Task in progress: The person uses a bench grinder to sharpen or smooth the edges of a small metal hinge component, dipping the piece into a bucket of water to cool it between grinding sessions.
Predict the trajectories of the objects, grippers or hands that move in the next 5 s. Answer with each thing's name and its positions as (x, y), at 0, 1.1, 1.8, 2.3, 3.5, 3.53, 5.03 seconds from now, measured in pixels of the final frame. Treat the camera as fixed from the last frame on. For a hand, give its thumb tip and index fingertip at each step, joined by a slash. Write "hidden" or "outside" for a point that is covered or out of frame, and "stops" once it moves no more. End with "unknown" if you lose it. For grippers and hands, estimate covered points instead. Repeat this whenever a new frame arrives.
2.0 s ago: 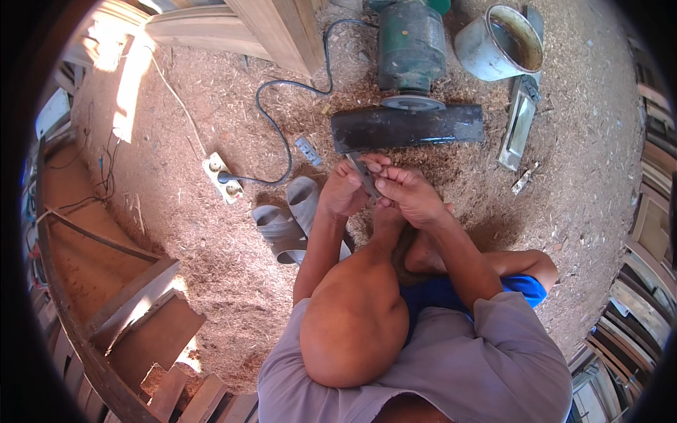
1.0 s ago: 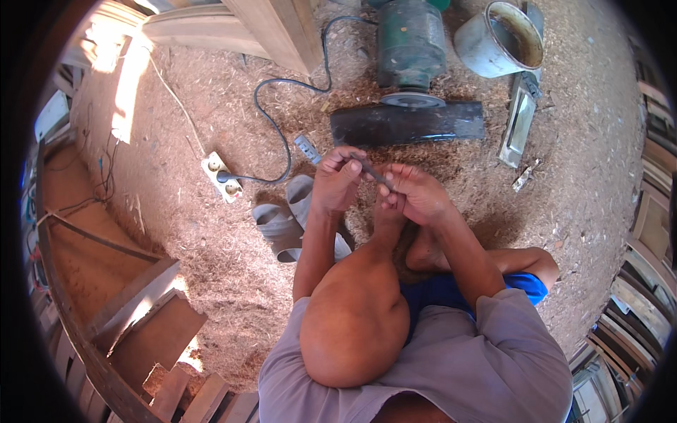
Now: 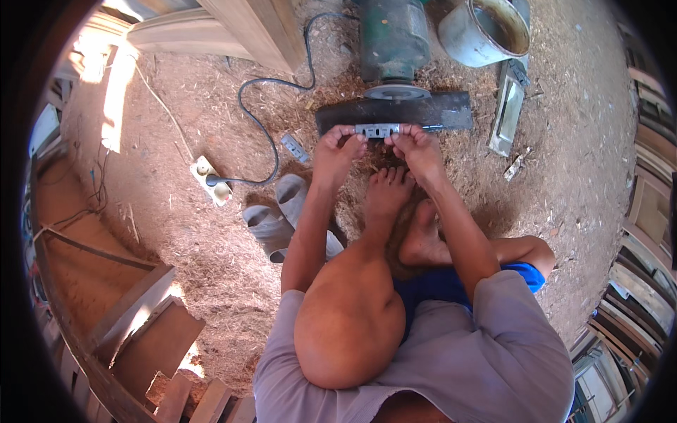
small flat slotted metal plate: (377, 131) (379, 103) stops
left hand: (361, 136)/(358, 133) (362, 106)/(358, 104) stops
right hand: (395, 134)/(393, 132) (393, 106)/(394, 107) stops

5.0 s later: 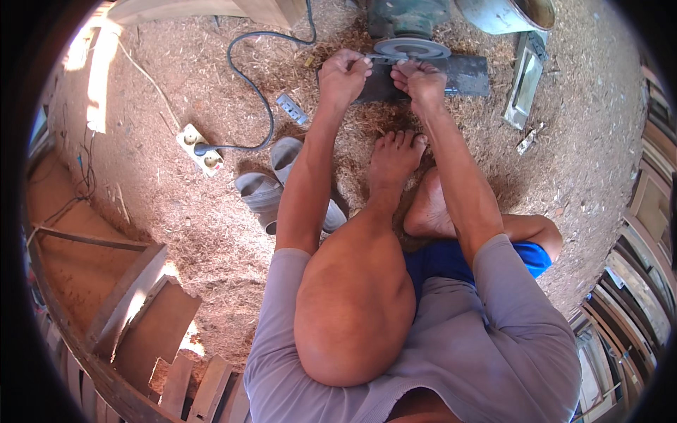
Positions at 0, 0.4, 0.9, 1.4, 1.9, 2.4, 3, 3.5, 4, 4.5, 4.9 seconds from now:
small flat slotted metal plate: (384, 60) (390, 62) (384, 60) (380, 60) (386, 61) (387, 61) (380, 65) (419, 125) (483, 167) (490, 173) (486, 169)
left hand: (366, 60)/(365, 61) (372, 62)/(368, 61) (367, 62)/(365, 62) (363, 60)/(363, 61) (370, 62)/(367, 61) (371, 61)/(367, 60) (361, 66)/(359, 67) (396, 102)/(392, 92) (477, 144)/(476, 135) (475, 144)/(478, 138) (469, 139)/(473, 135)
right hand: (401, 61)/(401, 64) (408, 61)/(407, 64) (402, 61)/(403, 64) (397, 60)/(397, 64) (405, 61)/(404, 64) (406, 61)/(407, 63) (397, 70)/(396, 70) (445, 156)/(440, 137) (517, 212)/(500, 193) (527, 214)/(515, 200) (526, 205)/(514, 198)

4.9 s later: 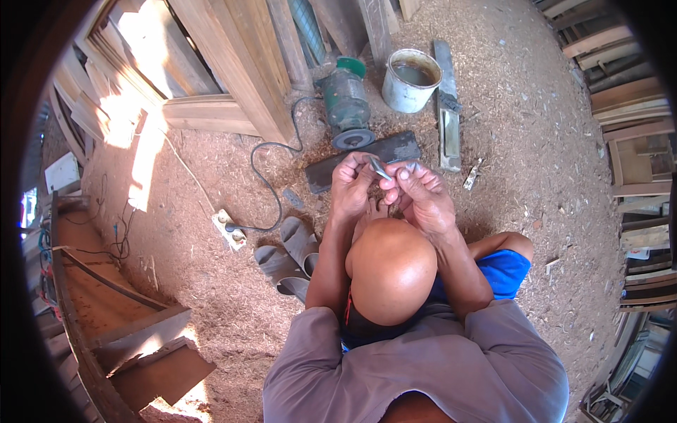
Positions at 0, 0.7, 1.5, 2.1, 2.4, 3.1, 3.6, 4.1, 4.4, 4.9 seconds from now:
small flat slotted metal plate: (380, 169) (380, 166) (372, 175) (372, 176) (371, 181) (371, 189) (386, 189) (384, 187) (385, 186) (374, 192)
left hand: (373, 163)/(376, 161) (373, 156)/(375, 141) (360, 182)/(390, 166) (361, 180)/(385, 171) (357, 176)/(379, 172) (352, 177)/(374, 172) (375, 174)/(376, 164) (370, 173)/(371, 170) (373, 173)/(372, 168) (353, 181)/(373, 169)
right hand: (402, 169)/(391, 169) (391, 173)/(387, 170) (385, 179)/(382, 180) (384, 180)/(381, 183) (383, 186)/(380, 189) (385, 192)/(379, 193) (397, 190)/(392, 186) (391, 188)/(387, 191) (393, 190)/(388, 191) (384, 192)/(382, 197)

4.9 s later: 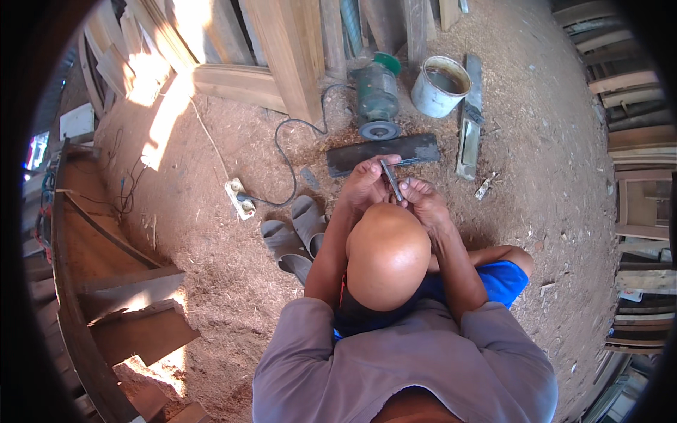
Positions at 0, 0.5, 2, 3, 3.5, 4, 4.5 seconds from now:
small flat slotted metal plate: (391, 181) (387, 185) (486, 114) (548, 156) stops
left hand: (374, 166)/(394, 159) (371, 166)/(386, 167) (474, 102)/(477, 97) (541, 149)/(543, 147) (539, 145)/(540, 144) stops
right hand: (399, 183)/(397, 188) (396, 185)/(395, 192) (501, 139)/(498, 125) (555, 175)/(558, 169) stops

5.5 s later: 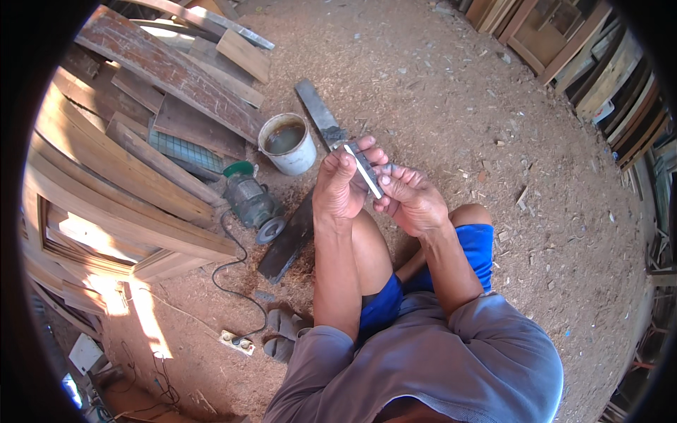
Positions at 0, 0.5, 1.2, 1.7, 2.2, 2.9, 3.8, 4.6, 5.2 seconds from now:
small flat slotted metal plate: (365, 169) (368, 168) (364, 135) (299, 125) hidden hidden (283, 230) (296, 255) (294, 267)
left hand: (344, 159)/(366, 141) (345, 156)/(365, 140) (312, 168)/(318, 158) (283, 273)/(282, 260) (296, 290)/(295, 276) (294, 288)/(290, 276) (288, 252)/(281, 247) (280, 258)/(289, 263) (278, 264)/(277, 256)
right hand: (385, 177)/(377, 175) (391, 174)/(379, 174) (382, 128)/(381, 130) (296, 134)/(296, 132) (303, 140)/(306, 143) (294, 128)/(298, 123) (286, 223)/(285, 224) (305, 251)/(304, 253) (306, 262)/(303, 263)

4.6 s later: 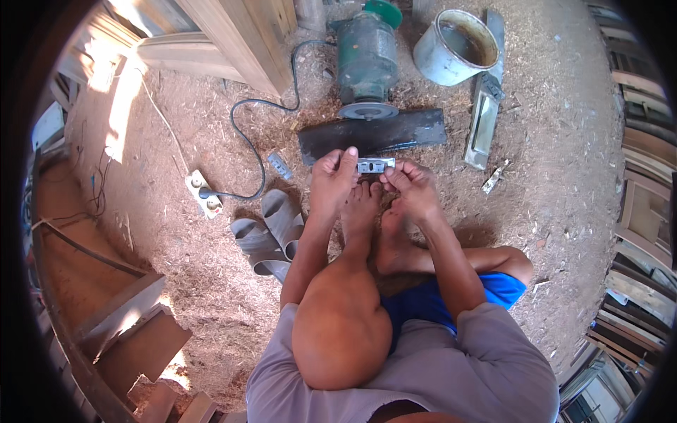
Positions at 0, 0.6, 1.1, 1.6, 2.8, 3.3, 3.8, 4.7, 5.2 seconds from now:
small flat slotted metal plate: (374, 165) (362, 178) (354, 181) (353, 184) (355, 173) (367, 166) (396, 167) (383, 146) (363, 131)
left hand: (353, 152)/(355, 166) (347, 160)/(352, 148) (338, 169)/(357, 156) (332, 168)/(355, 159) (351, 176)/(370, 161) (360, 158)/(363, 153) (387, 160)/(387, 162) (363, 150)/(360, 150) (346, 137)/(340, 136)
right hand: (389, 170)/(384, 170) (381, 184)/(374, 180) (371, 191)/(365, 187) (370, 193)/(364, 189) (373, 184)/(366, 182) (379, 182)/(379, 174) (403, 178)/(404, 171) (397, 150)/(397, 151) (374, 134)/(376, 136)

